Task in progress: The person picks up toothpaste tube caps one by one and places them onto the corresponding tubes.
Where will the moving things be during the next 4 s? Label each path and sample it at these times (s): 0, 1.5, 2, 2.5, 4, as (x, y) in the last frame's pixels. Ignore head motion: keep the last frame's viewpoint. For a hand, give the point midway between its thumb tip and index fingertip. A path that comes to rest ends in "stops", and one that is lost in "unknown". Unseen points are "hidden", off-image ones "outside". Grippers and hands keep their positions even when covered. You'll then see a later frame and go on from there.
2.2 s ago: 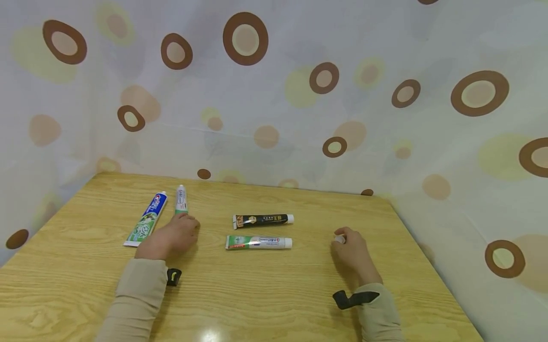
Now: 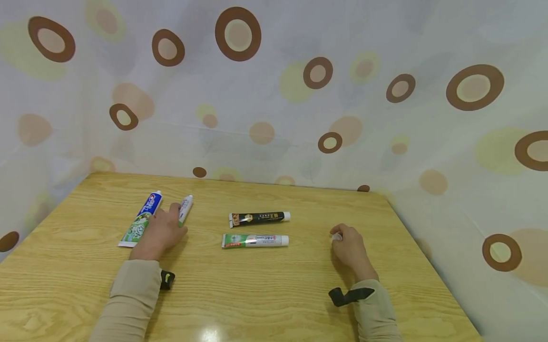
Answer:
white and green toothpaste tube: (183, 213) (187, 204) (193, 201) (199, 199) (223, 204)
wide white toothpaste cap: (337, 237) (337, 236) (338, 235) (339, 233) (327, 212)
left hand: (191, 215) (198, 203) (204, 201) (209, 199) (229, 208)
right hand: (337, 233) (338, 235) (339, 233) (340, 228) (328, 208)

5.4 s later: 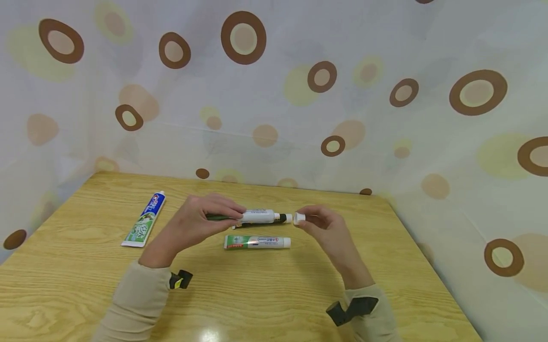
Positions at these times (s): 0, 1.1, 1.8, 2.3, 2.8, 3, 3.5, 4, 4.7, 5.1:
wide white toothpaste cap: (299, 219) (290, 224) stops

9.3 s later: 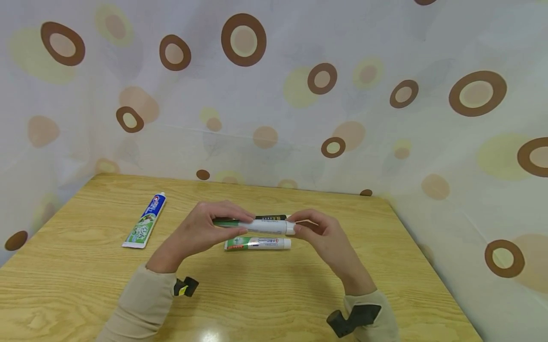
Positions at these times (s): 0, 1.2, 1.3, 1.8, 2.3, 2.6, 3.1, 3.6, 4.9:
white and green toothpaste tube: (253, 225) (255, 227) (254, 228) (255, 230) (256, 243) (256, 249) (256, 254) (254, 262) (250, 269)
wide white toothpaste cap: (290, 228) (291, 230) (291, 229) (290, 233) (290, 245) (290, 250) (289, 254) (286, 260) (283, 269)
left hand: (257, 225) (258, 230) (258, 231) (258, 232) (259, 243) (259, 249) (259, 255) (258, 262) (238, 238)
right hand: (296, 222) (295, 224) (295, 223) (293, 225) (292, 236) (292, 241) (291, 247) (289, 253) (314, 230)

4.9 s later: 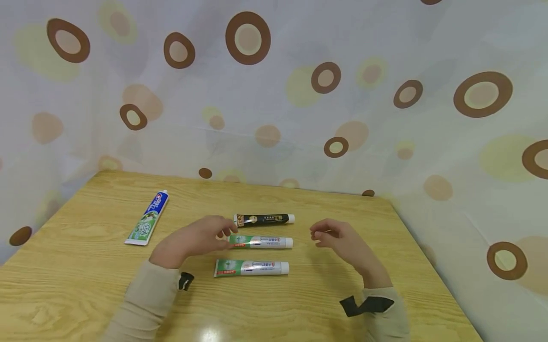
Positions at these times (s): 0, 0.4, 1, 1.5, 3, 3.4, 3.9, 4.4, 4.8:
blue and green toothpaste tube: (148, 218) (148, 218) (148, 215) (151, 212) (157, 210) (162, 203) (164, 194) (169, 191) (175, 193)
small white toothpaste cap: (346, 249) (346, 249) hidden hidden (336, 254) (335, 254) (334, 254) (334, 250) (334, 244)
left hand: (240, 237) (199, 208) (172, 204) (170, 220) (181, 208) (182, 200) (185, 187) (189, 182) (193, 185)
right hand: (317, 229) (343, 224) (342, 240) (337, 248) (337, 254) (337, 253) (337, 251) (337, 246) (338, 238)

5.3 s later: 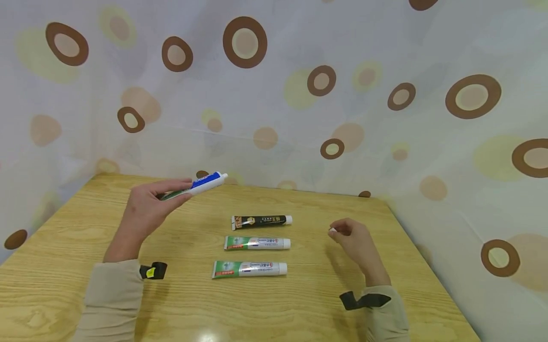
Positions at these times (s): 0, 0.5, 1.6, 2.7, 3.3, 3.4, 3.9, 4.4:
blue and green toothpaste tube: (191, 189) (206, 197) (230, 216) (241, 223) stops
small white toothpaste cap: (332, 231) (329, 225) (298, 220) (283, 224) stops
left hand: (203, 188) (216, 199) (236, 216) (246, 223) stops
right hand: (333, 227) (331, 220) (304, 217) (292, 222) stops

